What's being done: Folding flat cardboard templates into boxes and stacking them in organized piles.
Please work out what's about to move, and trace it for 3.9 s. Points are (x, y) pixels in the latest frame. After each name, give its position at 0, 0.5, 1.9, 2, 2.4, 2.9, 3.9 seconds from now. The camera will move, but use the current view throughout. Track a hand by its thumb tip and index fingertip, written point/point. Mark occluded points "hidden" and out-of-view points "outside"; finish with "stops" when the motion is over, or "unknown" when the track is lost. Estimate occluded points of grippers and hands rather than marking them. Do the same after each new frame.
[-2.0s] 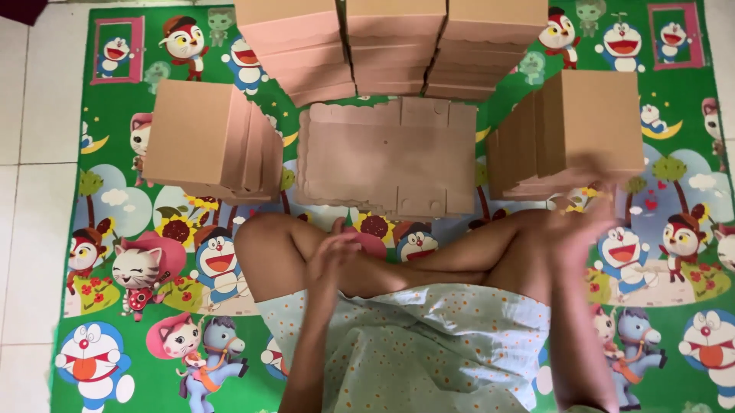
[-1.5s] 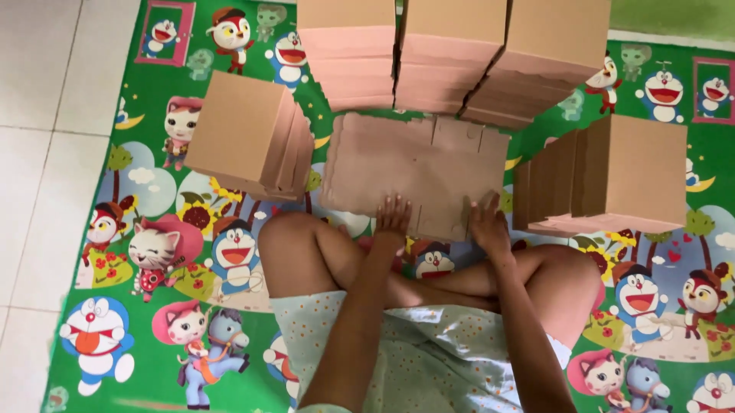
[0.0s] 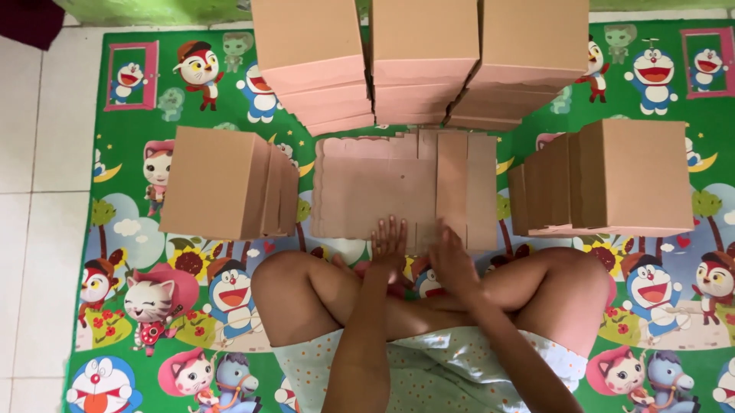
brown cardboard box template: (396, 192) (397, 194) (401, 198) (394, 197) (394, 195) (383, 197) (377, 198)
left hand: (413, 286)/(402, 221) (399, 255)/(406, 225) (403, 248)/(410, 226) (399, 245)/(405, 224) (398, 258)/(402, 222) (410, 229)/(401, 217) (401, 244)/(384, 211)
right hand: (431, 253)/(437, 232) (446, 170)/(449, 142) (472, 171)/(471, 146) (460, 185)/(462, 168) (439, 214)/(464, 200) (400, 225)/(414, 187) (406, 259)/(405, 232)

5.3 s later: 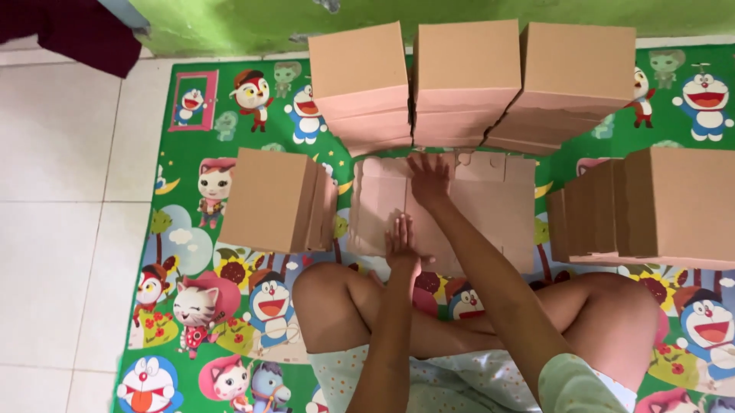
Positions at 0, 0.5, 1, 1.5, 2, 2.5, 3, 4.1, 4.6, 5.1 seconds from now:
brown cardboard box template: (404, 209) (413, 203) (410, 212) (430, 231) (428, 229) (425, 218) (418, 206) (447, 209) (449, 204) (458, 212)
left hand: (435, 254)/(409, 219) (414, 247)/(416, 213) (394, 255)/(361, 223) (384, 243)/(375, 221) (377, 242)/(384, 181) (371, 229)/(375, 197) (361, 243)/(357, 234) (426, 235)/(417, 193) (456, 226)/(440, 191) (439, 225)/(429, 196)
right hand: (415, 178)/(408, 157) (413, 214)/(413, 202) (414, 227)/(411, 218) (473, 269)/(474, 238) (468, 271)/(470, 226) (462, 259)/(463, 216) (457, 245)/(457, 205) (460, 249)/(464, 206) (462, 244)/(454, 205) (473, 250)/(463, 212)

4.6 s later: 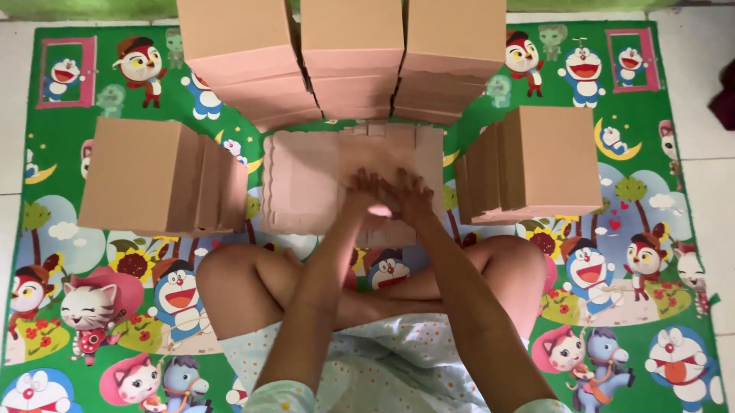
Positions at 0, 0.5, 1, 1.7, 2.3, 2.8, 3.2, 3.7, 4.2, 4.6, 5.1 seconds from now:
brown cardboard box template: (379, 178) (388, 185) (389, 191) (387, 190) (378, 200) (376, 200) (381, 204) (356, 199) (356, 191) (352, 196) (358, 198)
left hand: (389, 199)/(372, 166) (372, 199)/(360, 171) (385, 262)/(361, 234) (369, 267)/(359, 256) (364, 275)/(354, 258) (405, 262)/(402, 244) (346, 243)/(344, 230) (383, 268)/(397, 235) (382, 215)/(389, 202) (388, 236)/(383, 208) (387, 254)/(380, 215)
right hand: (392, 215)/(382, 177) (403, 220)/(392, 183) (406, 224)/(405, 180) (404, 229)/(418, 190) (391, 244)/(409, 205) (420, 242)/(422, 222) (441, 244)/(450, 207) (423, 239)/(422, 228) (436, 223)/(435, 220) (419, 227)/(418, 216) (391, 248)/(397, 218)

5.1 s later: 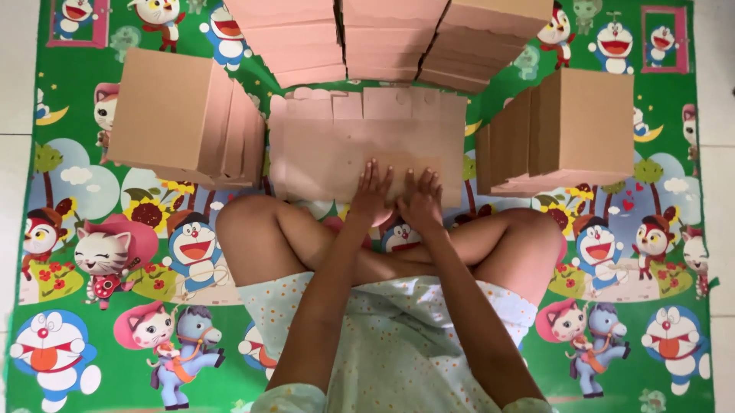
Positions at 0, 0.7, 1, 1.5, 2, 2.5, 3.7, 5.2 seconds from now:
brown cardboard box template: (367, 150) (373, 150) (370, 145) (369, 148) (376, 147) (373, 146) (373, 150) (377, 162)
left hand: (392, 207)/(387, 169) (348, 205)/(370, 175) (362, 187)/(359, 176) (357, 176)/(333, 151) (347, 201)/(344, 156) (329, 176)/(322, 155) (325, 185)/(306, 162) (375, 140)/(377, 123)
right hand: (396, 200)/(405, 172) (393, 198)/(394, 171) (392, 196)/(394, 170) (380, 202)/(384, 172) (363, 208)/(364, 174) (368, 207)/(367, 176) (338, 195)/(322, 174) (443, 169)/(436, 120)

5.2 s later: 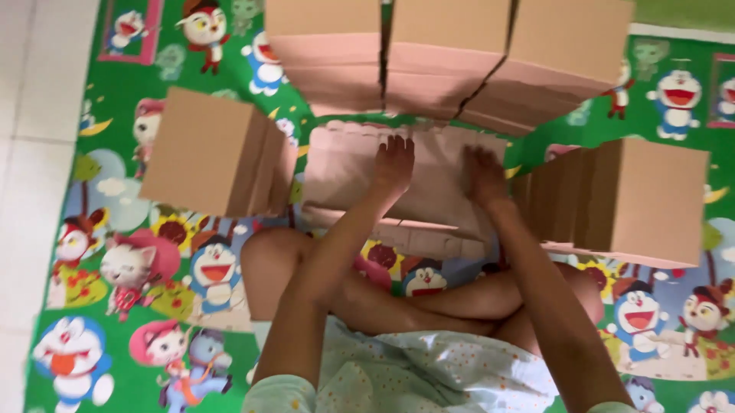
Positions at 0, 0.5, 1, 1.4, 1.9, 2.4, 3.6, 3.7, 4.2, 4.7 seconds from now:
brown cardboard box template: (402, 184) (410, 184) (404, 187) (403, 186) (401, 187) (406, 188) (397, 196) stops
left hand: (402, 161)/(405, 144) (431, 146)/(432, 147) (410, 207)/(422, 180) (409, 200)/(418, 175) (416, 209)/(417, 176) (388, 203)/(408, 180) (380, 206)/(381, 174) (382, 205)/(381, 174) (383, 213)/(382, 183) (370, 210)/(365, 194)
right hand: (470, 198)/(468, 146) (472, 202)/(484, 161) (465, 209)/(459, 169) (461, 195)/(463, 169) (460, 187)/(460, 165) (429, 189)/(413, 165) (416, 194)/(395, 162) (412, 185)/(391, 161) (393, 183)/(367, 166) (344, 176)/(327, 166)

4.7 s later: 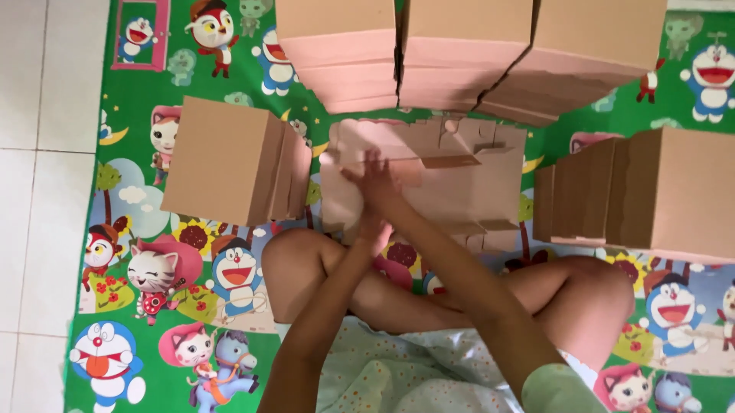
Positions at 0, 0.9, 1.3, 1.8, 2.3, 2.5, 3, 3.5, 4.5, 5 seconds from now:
brown cardboard box template: (420, 193) (426, 194) (441, 197) (441, 191) (439, 203) (441, 202) (490, 187) (446, 229) (475, 229) (479, 228)
left hand: (389, 208)/(384, 192) (371, 207)/(345, 173) (388, 223)/(359, 179) (405, 165)/(401, 154) (527, 249)/(518, 242) (522, 265)/(528, 233) (519, 224)/(525, 213) (486, 280)/(481, 265) (514, 318)/(508, 306) (496, 297)/(499, 284)
right hand: (362, 172)/(344, 163) (381, 200)/(365, 165) (367, 191)/(360, 165) (453, 237)/(464, 231) (498, 223)/(498, 232) (498, 226)/(500, 235) (496, 251)/(502, 263) (494, 269)/(501, 274) (499, 298)/(507, 301) (489, 305)/(523, 291)

